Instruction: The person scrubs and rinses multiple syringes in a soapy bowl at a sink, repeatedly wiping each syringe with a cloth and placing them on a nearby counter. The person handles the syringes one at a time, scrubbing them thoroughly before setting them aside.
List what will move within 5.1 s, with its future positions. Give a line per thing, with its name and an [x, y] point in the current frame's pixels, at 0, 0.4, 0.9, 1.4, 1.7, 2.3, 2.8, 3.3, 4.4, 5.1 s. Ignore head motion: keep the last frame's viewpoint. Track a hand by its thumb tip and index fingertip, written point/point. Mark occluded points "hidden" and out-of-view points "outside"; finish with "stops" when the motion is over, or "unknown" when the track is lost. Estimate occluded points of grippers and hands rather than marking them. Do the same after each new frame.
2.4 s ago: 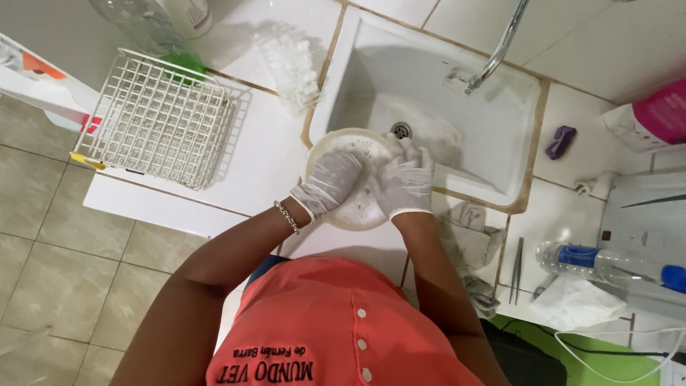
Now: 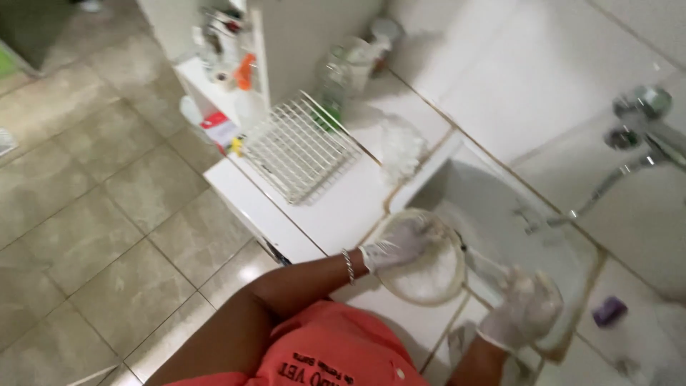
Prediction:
thin white plunger with black tip: [488, 262] [473, 248] [453, 240] [464, 240] [455, 240] [451, 239] [449, 239] [475, 248] [465, 247] [456, 252]
clear syringe barrel: [442, 235] [432, 227] [431, 241] [431, 240] [428, 242] [430, 240] [432, 243] [426, 236] [429, 241] [432, 249]
left hand: [452, 240]/[448, 233] [430, 242]/[434, 236] [438, 246]/[443, 243] [434, 244]/[438, 241] [432, 244]/[436, 240] [435, 243]/[441, 240] [436, 246]/[442, 243] [432, 238]/[440, 212] [430, 256]/[440, 244] [433, 256]/[443, 254]
right hand: [529, 282]/[540, 277] [515, 267]/[527, 260] [482, 240]/[485, 237] [497, 234]/[508, 223] [488, 233]/[491, 226] [483, 230]/[483, 226] [472, 228]/[472, 226] [520, 249]/[543, 239] [505, 253]/[522, 242] [490, 257]/[507, 245]

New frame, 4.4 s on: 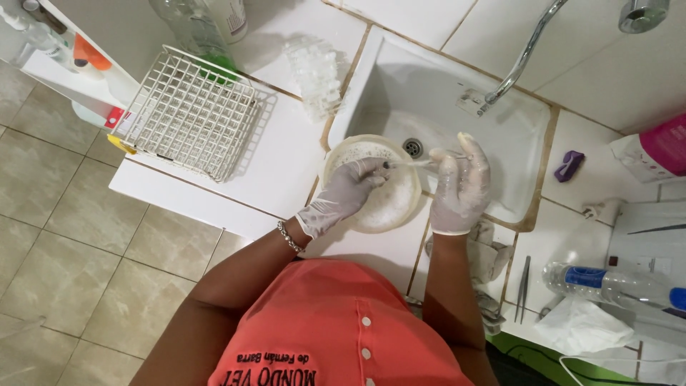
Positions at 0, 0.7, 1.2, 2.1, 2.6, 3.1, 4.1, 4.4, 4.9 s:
thin white plunger with black tip: [412, 164] [406, 170] [370, 184] [405, 172] hidden hidden [428, 180] [423, 180] [420, 179]
left hand: [386, 181]/[392, 166] [387, 182]/[397, 175] [319, 58]/[320, 53] [368, 182]/[367, 174] [364, 194]/[366, 187] [362, 188]/[357, 194] [381, 174]/[384, 166] stops
right hand: [452, 156]/[467, 137] [440, 163]/[454, 144] [397, 173]/[400, 168] [413, 170]/[419, 163] [418, 180]/[416, 174] [417, 182]/[416, 176] [476, 181]/[478, 171] [475, 184]/[475, 171] [470, 180]/[475, 166]

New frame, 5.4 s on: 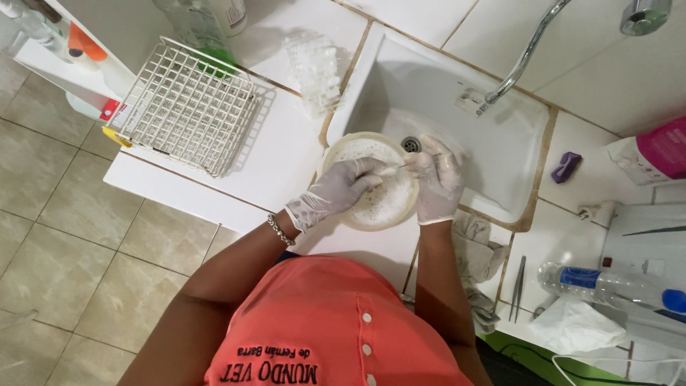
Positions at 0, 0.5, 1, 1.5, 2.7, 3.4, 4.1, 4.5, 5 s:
thin white plunger with black tip: [400, 167] [400, 167] [391, 151] hidden hidden hidden hidden hidden hidden
clear syringe barrel: [383, 172] [384, 174] [368, 161] [363, 162] [375, 165] [372, 160] [389, 170] stops
left hand: [383, 177]/[389, 169] [377, 176]/[388, 178] [367, 163]/[372, 161] [356, 166]/[362, 156] [371, 173]/[375, 174] [370, 167]/[371, 159] [387, 171]/[395, 176] [387, 170]/[390, 174] [383, 167]/[394, 167]
right hand: [420, 151]/[424, 137] [427, 147]/[422, 132] [406, 144]/[421, 124] [370, 185]/[377, 183] [391, 150]/[398, 146] [371, 154]/[383, 149] [394, 180]/[399, 168] [378, 170]/[388, 163] [396, 162]/[389, 153]

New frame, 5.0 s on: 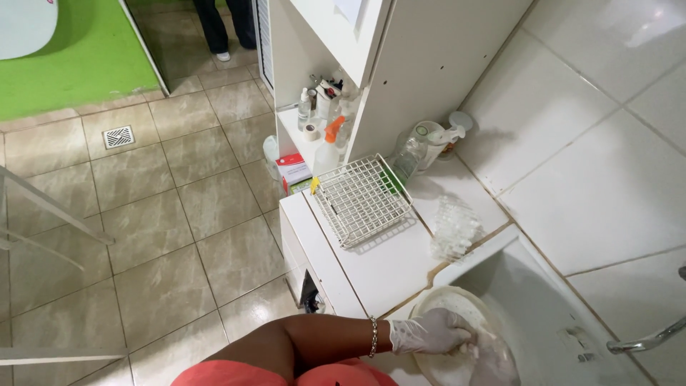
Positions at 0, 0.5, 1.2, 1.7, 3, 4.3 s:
thin white plunger with black tip: hidden hidden hidden hidden [500, 338] [535, 347]
clear syringe barrel: hidden hidden hidden hidden [482, 329] [481, 315]
left hand: [467, 334]/[476, 342] [474, 325]/[476, 336] [470, 303]/[477, 302] [475, 215]/[472, 208] [469, 335]/[476, 335] [464, 318]/[477, 319]
right hand: [481, 339]/[479, 326] [477, 341]/[485, 331] [494, 347]/[495, 337] [484, 347]/[483, 330] [495, 335]/[510, 335] [574, 366]/[560, 364]

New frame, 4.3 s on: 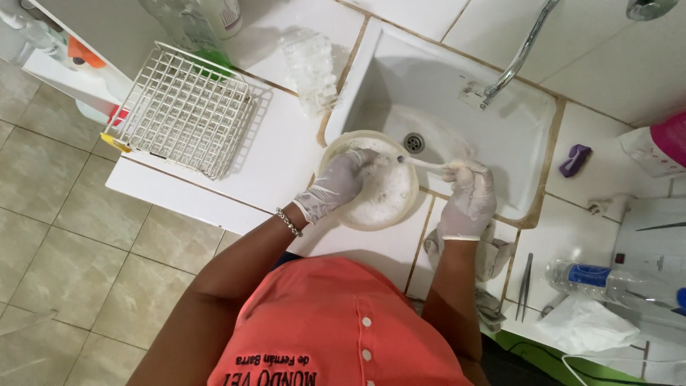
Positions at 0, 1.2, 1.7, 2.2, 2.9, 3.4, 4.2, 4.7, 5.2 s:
thin white plunger with black tip: [426, 165] [407, 169] [392, 166] [391, 162] [394, 161] [403, 151] hidden hidden hidden
clear syringe barrel: [381, 157] [373, 160] [368, 165] [370, 161] [373, 161] [365, 151] [353, 152] [368, 168] [368, 169]
small white soapy cloth: hidden hidden hidden hidden hidden hidden [379, 170] [395, 140] [386, 151]
left hand: [368, 171]/[380, 162] [370, 155]/[373, 151] [369, 156]/[369, 148] [379, 161]/[375, 151] [370, 162]/[373, 155] [357, 155]/[361, 155] [353, 155]/[358, 152] [364, 171]/[375, 169] [367, 171]/[379, 165]
right hand: [461, 161]/[451, 165] [450, 179]/[440, 177] [424, 161]/[416, 163] [414, 163]/[409, 162] [425, 156]/[413, 160] [428, 146]/[421, 150] [383, 175]/[384, 172] [403, 147]/[405, 147] [388, 153]/[394, 146]

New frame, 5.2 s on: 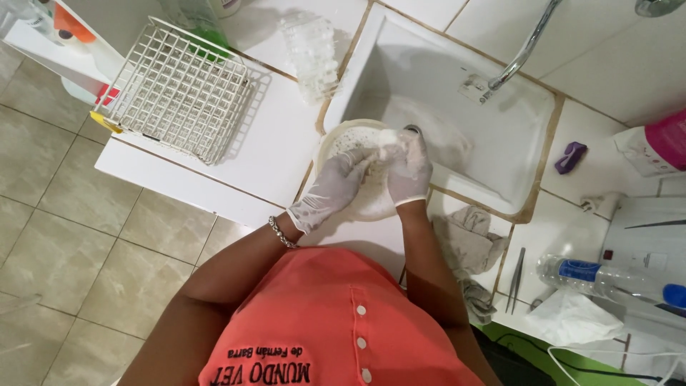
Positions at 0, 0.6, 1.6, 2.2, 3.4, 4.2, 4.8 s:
clear syringe barrel: [370, 160] [374, 156] [374, 158] [371, 160] [372, 144] hidden hidden
small white soapy cloth: [389, 142] [397, 139] [395, 142] [394, 147] [389, 136] [373, 161] hidden
left hand: [369, 161]/[382, 155] [372, 160]/[380, 150] [369, 160]/[378, 158] [363, 164]/[370, 161] [381, 147]/[379, 160] [353, 128]/[344, 137] [323, 43]/[319, 26]
right hand: [391, 144]/[397, 137] [392, 145]/[394, 138] [392, 148]/[397, 136] [386, 150]/[392, 141] [394, 147]/[384, 127] [360, 181]/[373, 148] [379, 173]/[380, 156]

